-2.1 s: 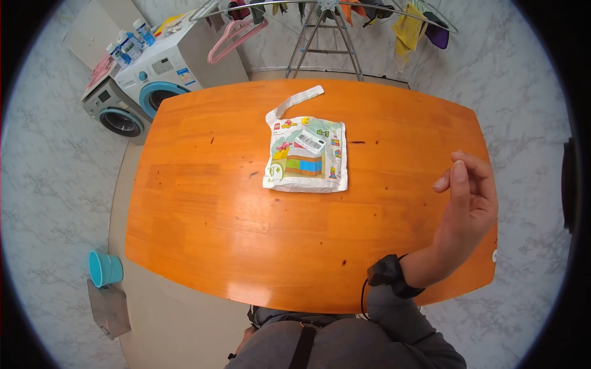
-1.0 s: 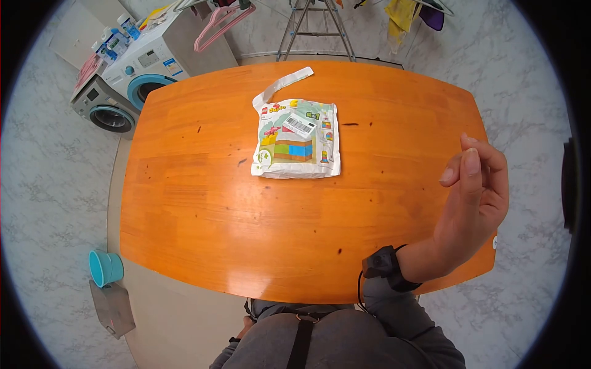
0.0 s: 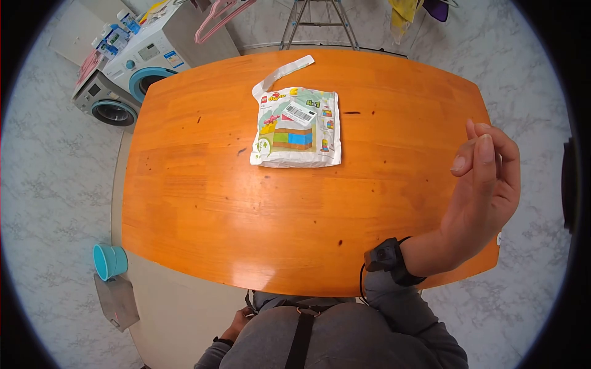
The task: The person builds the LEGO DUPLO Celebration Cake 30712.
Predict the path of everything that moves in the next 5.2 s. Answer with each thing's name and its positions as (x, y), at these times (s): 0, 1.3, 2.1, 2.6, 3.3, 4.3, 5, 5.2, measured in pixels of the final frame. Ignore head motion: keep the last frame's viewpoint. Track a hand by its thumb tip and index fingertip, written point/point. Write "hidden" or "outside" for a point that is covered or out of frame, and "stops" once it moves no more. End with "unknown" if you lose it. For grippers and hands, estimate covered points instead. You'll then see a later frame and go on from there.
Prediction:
left hand: (261, 316)/(259, 309) (243, 132)/(242, 145) (216, 136)/(224, 155) (224, 127)/(224, 143) (229, 119)/(225, 127) (238, 127)/(233, 135) (241, 132)/(237, 134) (242, 134)/(237, 134)

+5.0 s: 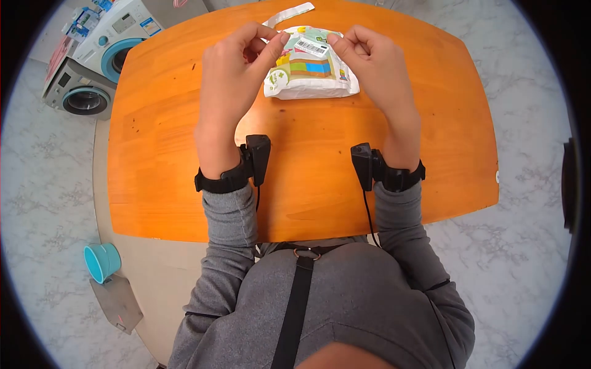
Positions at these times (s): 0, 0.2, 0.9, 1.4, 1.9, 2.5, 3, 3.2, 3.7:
left hand: (286, 35)/(274, 43) (287, 37)/(274, 44) (271, 34)/(258, 40) (267, 33)/(256, 38) (270, 35)/(259, 41) (261, 35)/(252, 42) (258, 33)/(249, 38) (258, 35)/(250, 37) (251, 34)/(242, 38)
right hand: (329, 38)/(347, 54) (334, 36)/(353, 54) (344, 31)/(364, 52) (350, 35)/(364, 53) (347, 34)/(363, 52) (345, 30)/(367, 51) (339, 33)/(359, 50) (342, 35)/(359, 51) (344, 37)/(360, 53)

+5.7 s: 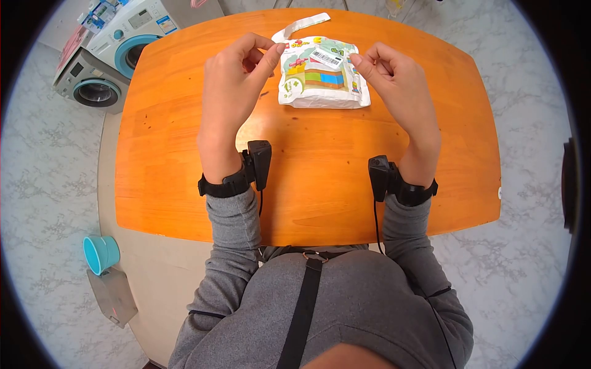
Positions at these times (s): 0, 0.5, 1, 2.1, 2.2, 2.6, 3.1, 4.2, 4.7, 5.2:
left hand: (284, 46)/(271, 54) (289, 48)/(275, 55) (291, 49)/(276, 56) (261, 25)/(252, 36) (261, 30)/(251, 40) (264, 60)/(256, 67) (265, 68)/(256, 77) (274, 69)/(268, 76) stops

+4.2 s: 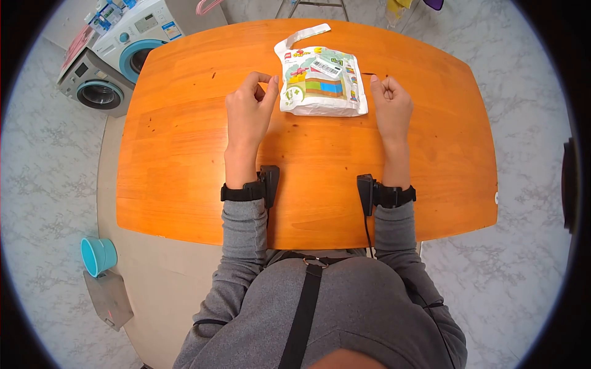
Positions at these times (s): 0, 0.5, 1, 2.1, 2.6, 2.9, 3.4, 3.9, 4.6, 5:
white LEGO DUPLO bag: (322, 82) (322, 82) (322, 82) (323, 82) (323, 87) (328, 91) (329, 100) (330, 105) (334, 131) (347, 145)
left hand: (276, 77)/(270, 84) (276, 76)/(271, 84) (280, 78)/(274, 84) (224, 77)/(269, 76) (222, 67)/(276, 82) (216, 71)/(284, 88) (225, 83)/(288, 104) (219, 89)/(285, 106) (194, 114)/(272, 128) unknown

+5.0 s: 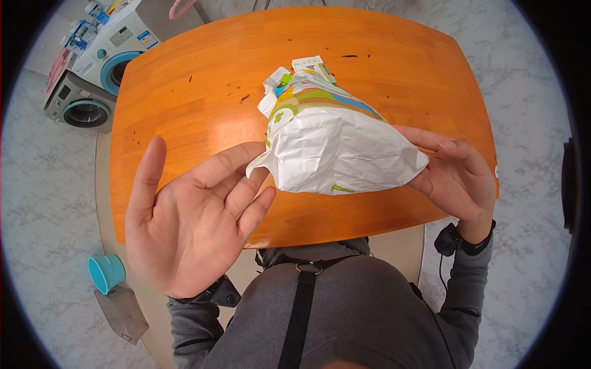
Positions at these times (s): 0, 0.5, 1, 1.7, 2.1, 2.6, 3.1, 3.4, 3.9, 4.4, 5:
white LEGO DUPLO bag: (332, 137) (326, 82) (177, 77) (170, 117) stops
folded instruction leaflet: (309, 65) (309, 65) (309, 65) (309, 65) (309, 70) (325, 96) (316, 101) stops
blue brick: (279, 91) (279, 91) (279, 91) (279, 91) (279, 91) (282, 91) (285, 91) (279, 92) (270, 94) (270, 92) (265, 89)
yellow brick: hidden hidden hidden (321, 92) (319, 95) (324, 132) stops
white and yellow toy candle: hidden hidden (327, 130) (327, 130) (327, 130) (327, 130) (350, 133) (362, 136) (382, 140) (305, 106) (300, 104)
right hand: (443, 135)/(392, 129) (434, 98)/(387, 82) (271, 44)/(256, 57) (355, 29)/(316, 40) (312, 79)/(313, 64) (329, 101)/(326, 90) (301, 94)/(299, 73) (317, 102)/(324, 80) (374, 137)/(386, 121) (297, 100)/(303, 87) (314, 95)/(326, 83)

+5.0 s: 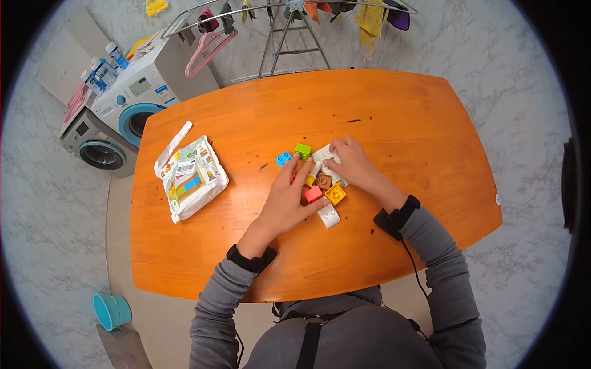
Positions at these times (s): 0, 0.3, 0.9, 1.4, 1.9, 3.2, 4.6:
folded instruction leaflet: (329, 164) (332, 163) (348, 141) (334, 156) (354, 233) (334, 264) (321, 287)
lime green brick: (303, 150) (300, 149) (272, 144) stops
coral square brick: (313, 195) (315, 191) (300, 188) stops
coral flower piece: (294, 177) hidden hidden hidden (277, 189) stops
white and yellow toy candle: (314, 173) (310, 166) (293, 164) stops
left hand: (325, 198)/(309, 159) (331, 200)/(318, 158) (308, 190)/(286, 153) (343, 183)/(331, 151) (335, 239)/(335, 232) (324, 286)/(325, 277) (338, 317)/(319, 277)
right hand: (325, 161)/(334, 149) (333, 167)/(342, 145) (352, 139)/(359, 137) (346, 146)/(355, 120) (380, 225)/(387, 199) (341, 287)/(347, 271) (354, 307)/(349, 295)

